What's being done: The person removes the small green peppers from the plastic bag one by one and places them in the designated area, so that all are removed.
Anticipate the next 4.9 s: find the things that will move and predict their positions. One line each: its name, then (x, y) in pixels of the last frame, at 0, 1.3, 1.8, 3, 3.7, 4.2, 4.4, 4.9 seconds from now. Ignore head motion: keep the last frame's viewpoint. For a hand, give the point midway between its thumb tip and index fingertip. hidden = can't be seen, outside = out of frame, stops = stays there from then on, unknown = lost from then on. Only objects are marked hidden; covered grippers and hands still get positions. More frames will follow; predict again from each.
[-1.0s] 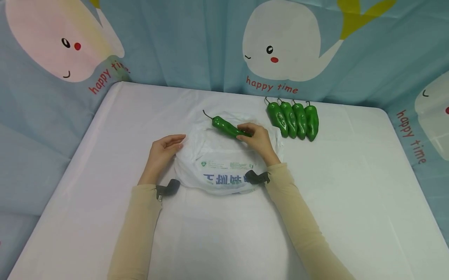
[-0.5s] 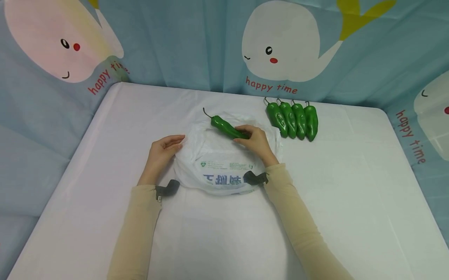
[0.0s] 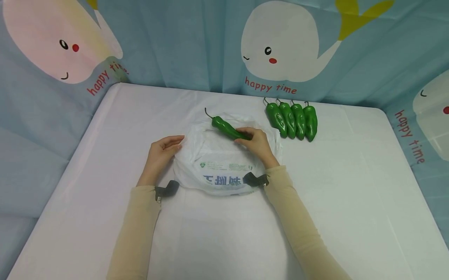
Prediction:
green pepper: (227, 128) (238, 119) (245, 115) (271, 109) (289, 107) (299, 107) (305, 107) (316, 111)
right hand: (231, 135) (244, 127) (252, 124) (274, 117) (293, 115) (302, 115) (307, 115) (317, 118)

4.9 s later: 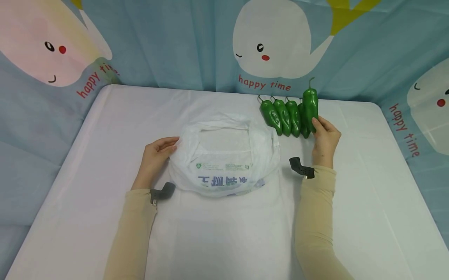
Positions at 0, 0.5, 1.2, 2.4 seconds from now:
green pepper: (311, 107) (320, 114) (319, 123) hidden
right hand: (311, 115) (320, 120) (321, 126) unknown

